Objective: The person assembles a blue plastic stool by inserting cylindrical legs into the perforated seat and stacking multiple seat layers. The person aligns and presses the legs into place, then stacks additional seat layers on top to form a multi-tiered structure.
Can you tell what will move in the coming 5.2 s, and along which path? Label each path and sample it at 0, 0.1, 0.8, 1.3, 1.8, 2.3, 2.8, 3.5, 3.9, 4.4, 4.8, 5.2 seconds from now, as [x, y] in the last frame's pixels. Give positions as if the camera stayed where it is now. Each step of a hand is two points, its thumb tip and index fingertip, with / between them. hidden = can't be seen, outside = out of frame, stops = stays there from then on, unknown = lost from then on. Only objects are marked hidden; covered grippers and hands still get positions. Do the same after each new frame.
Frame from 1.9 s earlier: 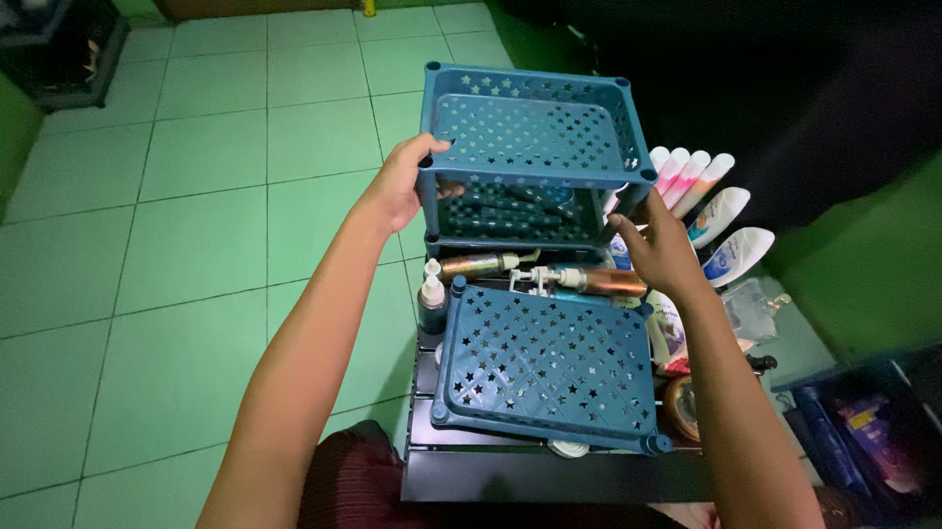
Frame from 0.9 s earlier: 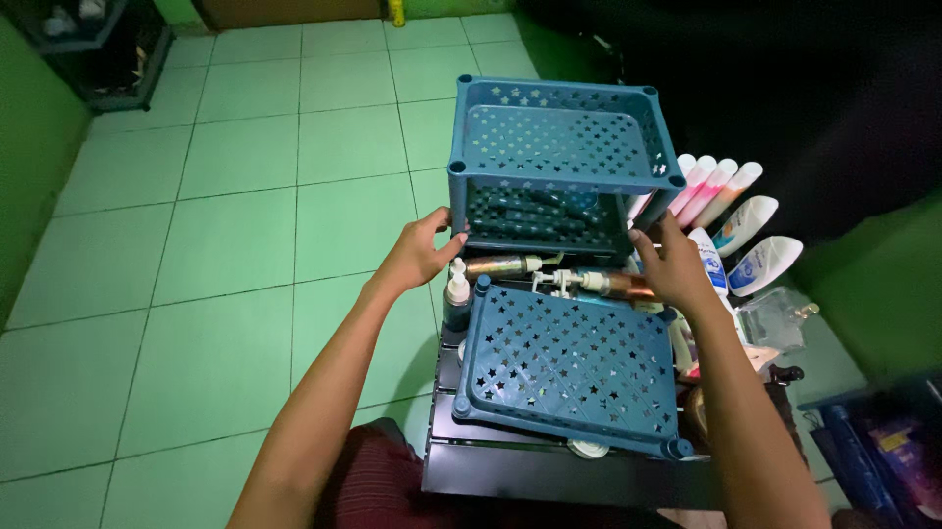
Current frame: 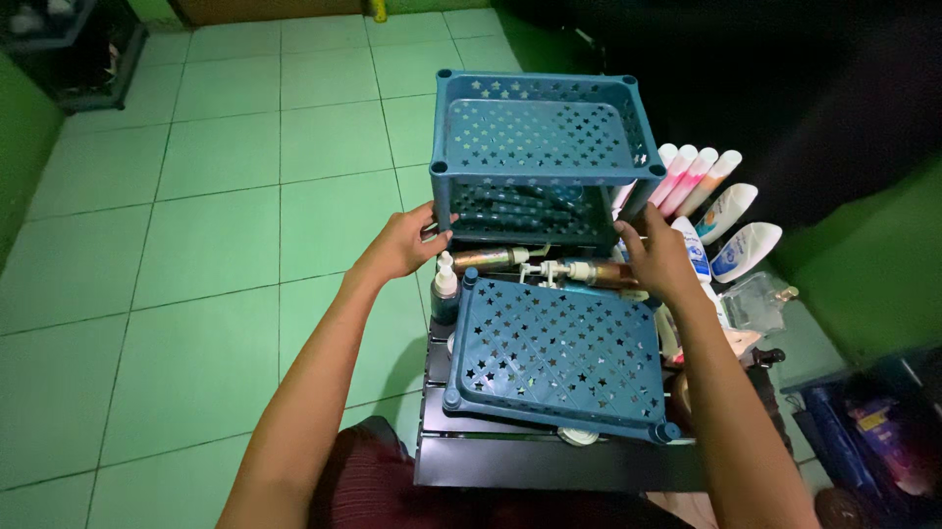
left hand: [448, 236]/[452, 211] [449, 236]/[452, 211] [449, 235]/[452, 212] [451, 235]/[453, 210] [421, 208]/[431, 188] [462, 154]/[455, 127] [458, 157]/[451, 151] [444, 162]/[444, 156] [462, 155]/[459, 152] [455, 167]/[451, 160] [450, 171]/[446, 158] [449, 187]/[451, 193]
right hand: [619, 225]/[631, 211] [620, 226]/[633, 208] [620, 226]/[632, 213] [619, 229]/[630, 217] [616, 227]/[628, 218] [614, 228]/[627, 219] [614, 228]/[626, 221] [617, 228]/[628, 221] [617, 229]/[627, 217] [642, 213]/[623, 209] [603, 240]/[616, 222] [602, 234]/[619, 236]

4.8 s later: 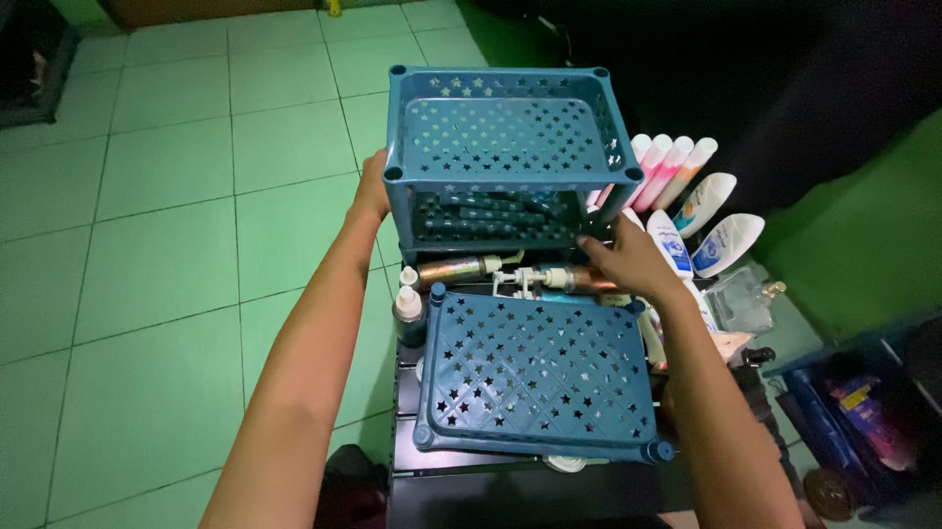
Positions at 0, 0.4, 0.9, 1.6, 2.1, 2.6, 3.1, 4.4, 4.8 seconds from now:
blue two-tier perforated plastic rack: [503, 162] [507, 159] [509, 133] [518, 125] [542, 70] [517, 104] [513, 117] [542, 133] [533, 134]
left hand: [412, 176]/[406, 162] [411, 196]/[414, 202] [401, 168]/[403, 174] [364, 154]/[372, 159] [228, 173]/[261, 193] [491, 236]/[489, 206] [395, 226]/[450, 217] [535, 274]/[582, 247] [531, 278]/[567, 269]
right hand: [583, 245]/[595, 222] [582, 237]/[600, 237] [590, 223]/[602, 225] [640, 196]/[615, 205] [685, 196]/[645, 185] [622, 237]/[602, 234] [873, 278]/[794, 216] [686, 284]/[643, 240] [671, 273]/[677, 284]

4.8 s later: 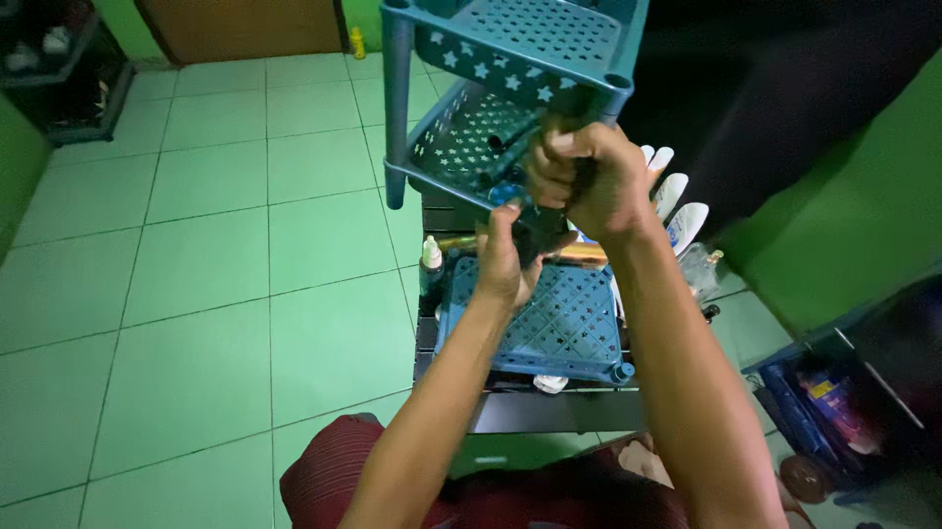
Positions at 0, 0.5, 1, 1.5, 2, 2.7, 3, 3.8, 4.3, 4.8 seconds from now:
blue two-tier perforated plastic rack: [508, 91] [512, 96] [525, 104] [495, 79] [547, 105] [558, 84] [531, 73] [534, 84] [533, 93] [530, 101]
left hand: [512, 204]/[537, 203] [503, 213]/[508, 201] [507, 220]/[517, 212] [438, 179]/[496, 170] [421, 169]/[472, 179] [426, 185]/[465, 175] [537, 200]/[528, 177] [528, 209]/[558, 192] [515, 214]/[529, 207] [444, 184]/[498, 173]
right hand: [568, 138]/[578, 155] [564, 141]/[570, 165] [567, 146]/[567, 176] [618, 158]/[613, 140] [674, 127]/[666, 124] [688, 130]/[686, 127] [643, 121]/[642, 129] [567, 148]/[588, 177] [552, 156]/[550, 185] [685, 162]/[700, 136]

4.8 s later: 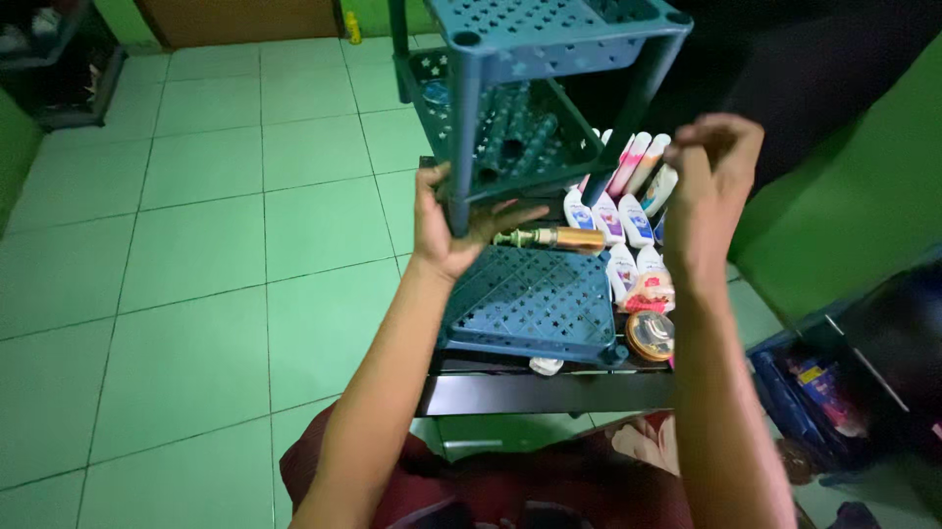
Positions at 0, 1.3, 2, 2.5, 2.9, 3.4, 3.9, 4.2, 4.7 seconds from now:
blue two-tier perforated plastic rack: [527, 81] [549, 90] [564, 106] [560, 105] [556, 88] [568, 92] [557, 65] [527, 67] [544, 78]
left hand: [440, 167]/[495, 155] [514, 201]/[548, 190] [493, 202]/[530, 188] [497, 204]/[528, 194] [477, 181]/[518, 175] [416, 157]/[500, 161] [535, 189]/[507, 159] [548, 188]/[533, 158] [536, 191]/[551, 186]
right hand: [684, 143]/[699, 116] [532, 141]/[557, 167] [511, 153]/[537, 180] [515, 156]/[517, 190] [513, 180]/[520, 176] [698, 116]/[694, 122] [665, 104]/[664, 118] [621, 126]/[623, 132] [593, 154]/[595, 181]

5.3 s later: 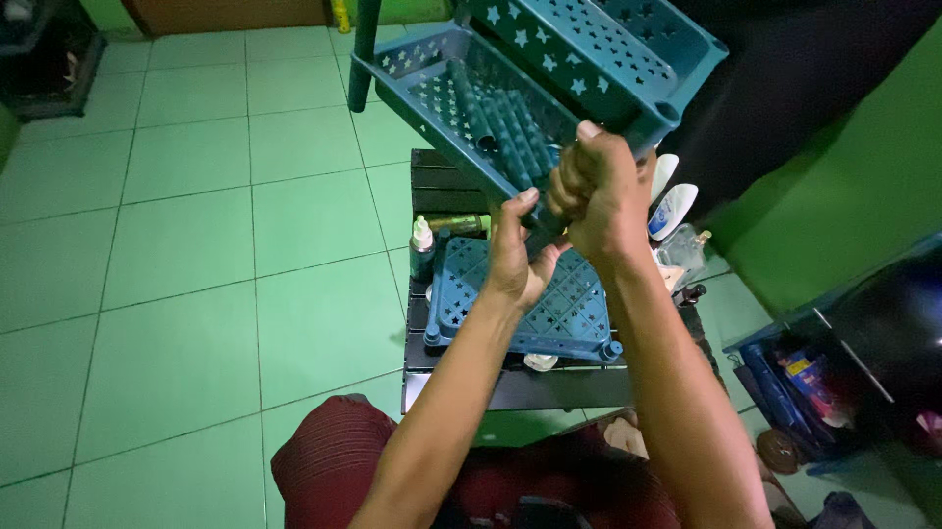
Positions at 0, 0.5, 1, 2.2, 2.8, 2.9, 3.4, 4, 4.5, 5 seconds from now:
blue two-tier perforated plastic rack: [542, 81] [524, 78] [551, 88] [530, 112] [504, 103] [501, 100] [495, 92] [469, 88] [518, 86] [533, 96]
left hand: [526, 194]/[546, 185] [520, 201]/[536, 194] [527, 205]/[535, 192] [497, 230]/[514, 215] [488, 203]/[528, 177] [495, 205]/[529, 180] [509, 205]/[497, 170] [499, 208]/[477, 176] [432, 176]/[422, 153] [309, 174]/[334, 197]
right hand: [589, 130]/[604, 170] [578, 134]/[590, 170] [589, 150]/[588, 174] [531, 185]/[544, 207] [586, 150]/[544, 157] [643, 144]/[568, 156] [670, 118]/[562, 144] [622, 118]/[570, 117] [685, 92]/[629, 93] [703, 108]/[653, 111]

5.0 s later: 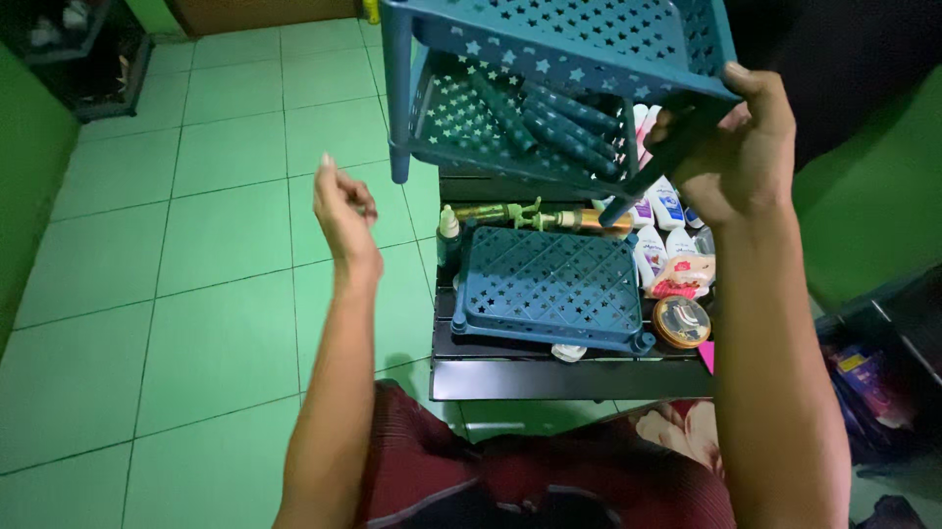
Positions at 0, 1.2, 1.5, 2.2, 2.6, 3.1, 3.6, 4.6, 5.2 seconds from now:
blue two-tier perforated plastic rack: [552, 71] [536, 123] [524, 104] [553, 96] [615, 120] [537, 153] [522, 125] [546, 145] [541, 145]
left hand: [329, 162]/[355, 184] [408, 175]/[426, 161] [409, 171]/[424, 169] [443, 224]/[461, 203] [397, 153]/[440, 172] [454, 184]/[474, 180] [466, 188]/[475, 182] [473, 212]/[481, 199] [469, 214]/[492, 204]
right hand: [740, 72]/[683, 80] [714, 130]/[665, 135] [744, 129]/[699, 143] [611, 140]/[582, 146] [689, 126]/[643, 138] [674, 152]/[659, 176] [540, 255]/[543, 242] [517, 201]/[526, 189] [476, 207]/[489, 165]

